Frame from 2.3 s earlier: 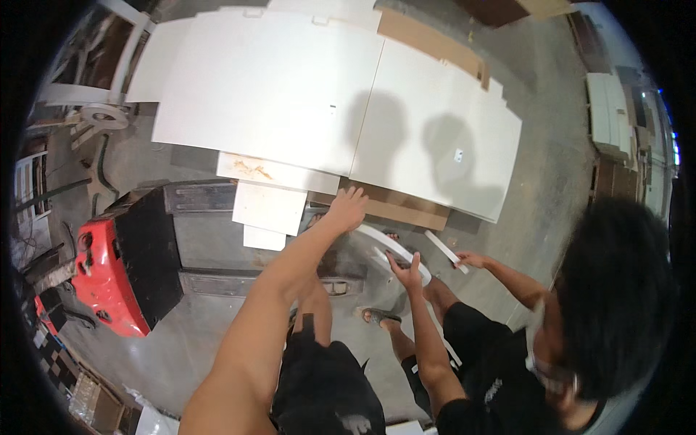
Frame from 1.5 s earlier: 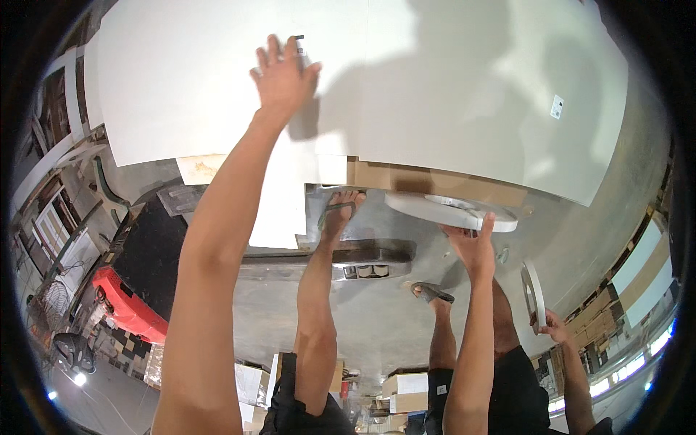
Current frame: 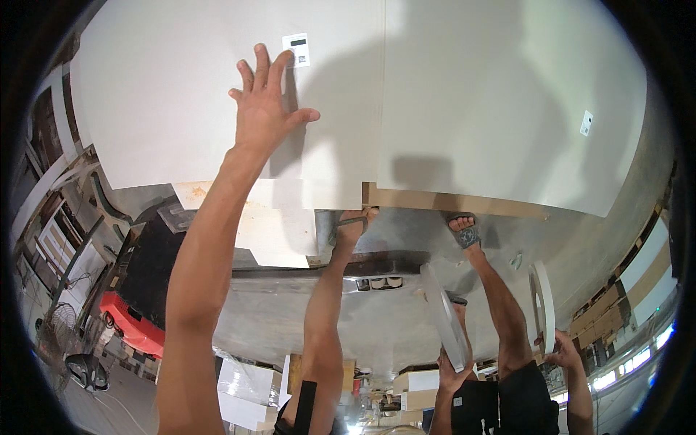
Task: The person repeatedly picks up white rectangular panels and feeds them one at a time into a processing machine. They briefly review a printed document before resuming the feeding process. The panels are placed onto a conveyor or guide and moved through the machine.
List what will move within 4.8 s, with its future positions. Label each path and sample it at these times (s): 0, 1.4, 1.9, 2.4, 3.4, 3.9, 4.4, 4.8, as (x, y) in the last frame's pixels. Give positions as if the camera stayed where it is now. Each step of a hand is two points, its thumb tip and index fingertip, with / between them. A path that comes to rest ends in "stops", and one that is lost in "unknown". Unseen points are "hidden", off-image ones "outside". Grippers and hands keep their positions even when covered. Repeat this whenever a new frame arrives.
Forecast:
left hand: (315, 113)/(289, 54) (305, 187)/(313, 156) (335, 317)/(340, 294) (268, 341)/(262, 327) (356, 354)/(355, 334) (358, 365)/(355, 357) (368, 374)/(370, 368) (324, 393)/(327, 388)
right hand: (477, 350)/(487, 339) (504, 431)/(517, 405) (394, 421)/(416, 420) (435, 422)/(463, 426) (360, 407)/(367, 401) (350, 430)/(353, 425) (244, 372)/(242, 368) (259, 363)/(259, 362)

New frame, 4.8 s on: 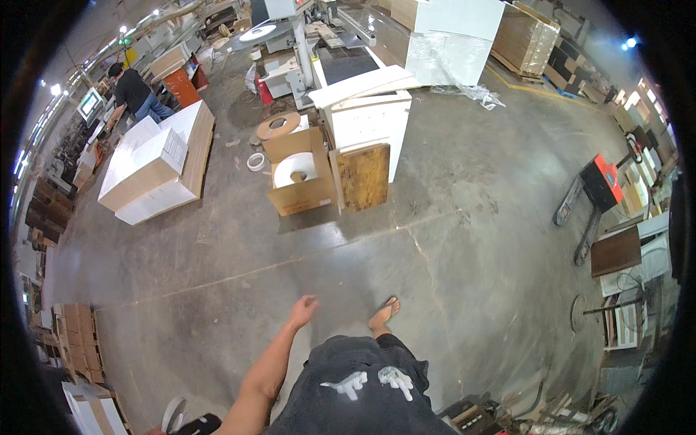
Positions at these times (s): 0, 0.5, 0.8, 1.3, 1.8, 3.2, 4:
white rectangular panel: hidden outside outside outside outside outside (383, 20)
left hand: (314, 307)/(312, 303) (352, 298)/(351, 305) (391, 203)/(389, 209) (428, 75)/(424, 77) (414, 51)/(410, 52) (413, 5)/(407, 5) (375, 47)/(370, 48)
right hand: (417, 393)/(416, 394) (475, 231)/(472, 228) (477, 228)/(474, 231) (471, 162)/(470, 166) (460, 77)/(459, 79) (424, 9)/(427, 7) (387, 21)/(384, 24)

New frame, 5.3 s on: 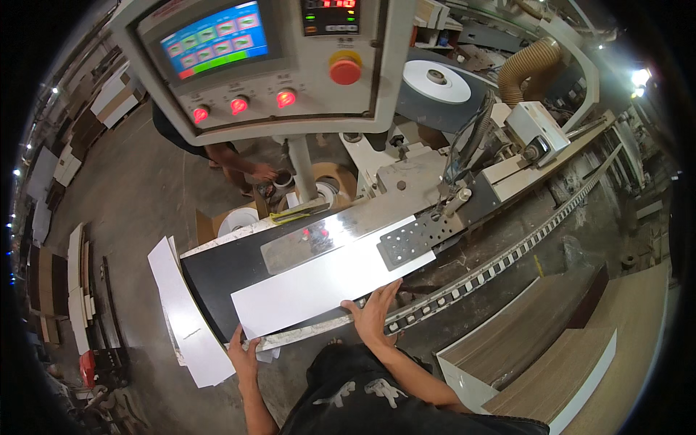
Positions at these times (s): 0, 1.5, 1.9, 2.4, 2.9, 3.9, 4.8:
white rectangular panel: (332, 277) (481, 238) (481, 238) (481, 238) (481, 238) hidden hidden
white rectangular panel: (587, 386) (587, 386) (587, 386) (574, 389) (527, 377) (324, 282) (389, 257)
left hand: (258, 340)/(241, 324) (376, 341)/(380, 326) (452, 398)/(460, 388) (534, 421)/(538, 409) (453, 386)/(456, 371) (259, 343)/(238, 315) (312, 310)/(295, 292)
right hand: (342, 302)/(390, 282) (456, 281)/(431, 271) (477, 414)/(479, 400) outside outside/(517, 419) (362, 292)/(379, 278) (429, 261)/(435, 247)

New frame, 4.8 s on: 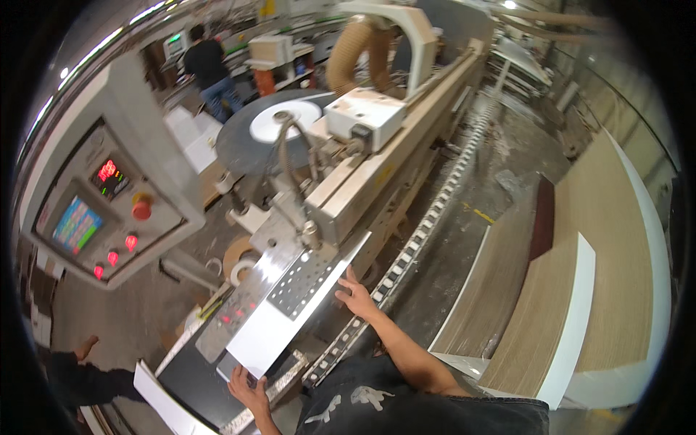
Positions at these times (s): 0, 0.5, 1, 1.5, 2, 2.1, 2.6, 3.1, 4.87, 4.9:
white rectangular panel: (291, 310) (341, 270) (372, 246) (408, 217) (445, 186) (445, 186) hidden hidden hidden hidden
white rectangular panel: (574, 321) (574, 321) (574, 321) (566, 319) (480, 389) (436, 410) (262, 406) (231, 374) (470, 313) (470, 313)
left hand: (265, 378)/(245, 369) (304, 332)/(282, 324) (417, 368)/(418, 353) (520, 370)/(511, 370) (343, 416)/(340, 408) (304, 426)/(301, 415) (237, 434)/(237, 427) (239, 421)/(216, 406) (346, 328)/(343, 314) (361, 336)/(360, 322)
right hand: (337, 292)/(338, 277) (429, 358)/(433, 346) (552, 402)/(564, 402) (512, 414)/(530, 397) (497, 384)/(495, 371) (483, 378)/(480, 367) (312, 366)/(313, 365) (290, 346)/(304, 325) (495, 399)/(504, 392) (502, 403)/(513, 396)

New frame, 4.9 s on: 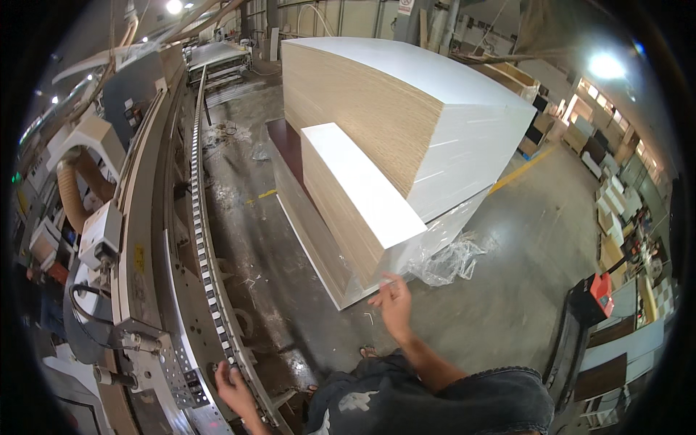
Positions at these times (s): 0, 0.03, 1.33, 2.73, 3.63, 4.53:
white rectangular panel: (362, 179) (362, 179) (292, 385) outside (196, 380) (169, 290)
left hand: (233, 369)/(223, 363) (243, 363)/(234, 355) outside outside (245, 428)/(232, 433) (266, 399)/(258, 391)
right hand: (380, 286)/(382, 274) (389, 281)/(393, 267) (322, 323)/(319, 328) (245, 422)/(229, 406) (209, 346)/(209, 339) (249, 348)/(245, 337)

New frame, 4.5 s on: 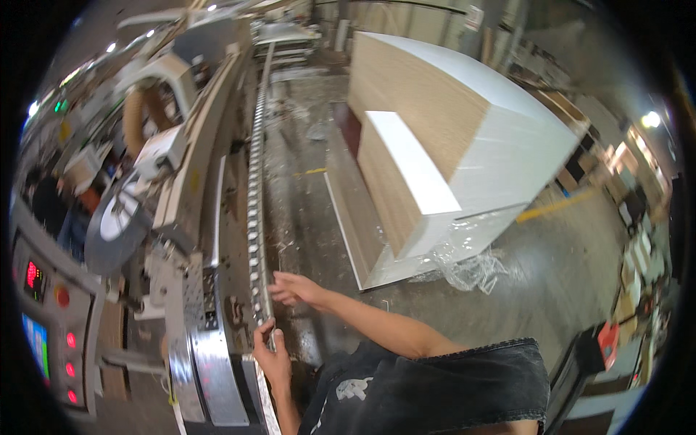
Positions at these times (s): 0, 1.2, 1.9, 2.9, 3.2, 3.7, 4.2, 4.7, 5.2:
white rectangular panel: (413, 160) (369, 204) (261, 387) (221, 376) (210, 340) (210, 308) (220, 220) (220, 220) hidden
left hand: (279, 332)/(274, 322) (340, 271)/(316, 270) outside outside (257, 425)/(242, 428) (242, 365)/(227, 371) (256, 353)/(243, 347) (308, 312)/(304, 302) (411, 222)/(398, 215)
right hand: (278, 281)/(275, 275) (403, 271)/(397, 255) (279, 370)/(283, 369) (248, 362)/(241, 348) (236, 330)/(232, 319) (230, 305)/(232, 310) (237, 277)/(230, 292) (368, 268)/(360, 269) (438, 234)/(449, 218)

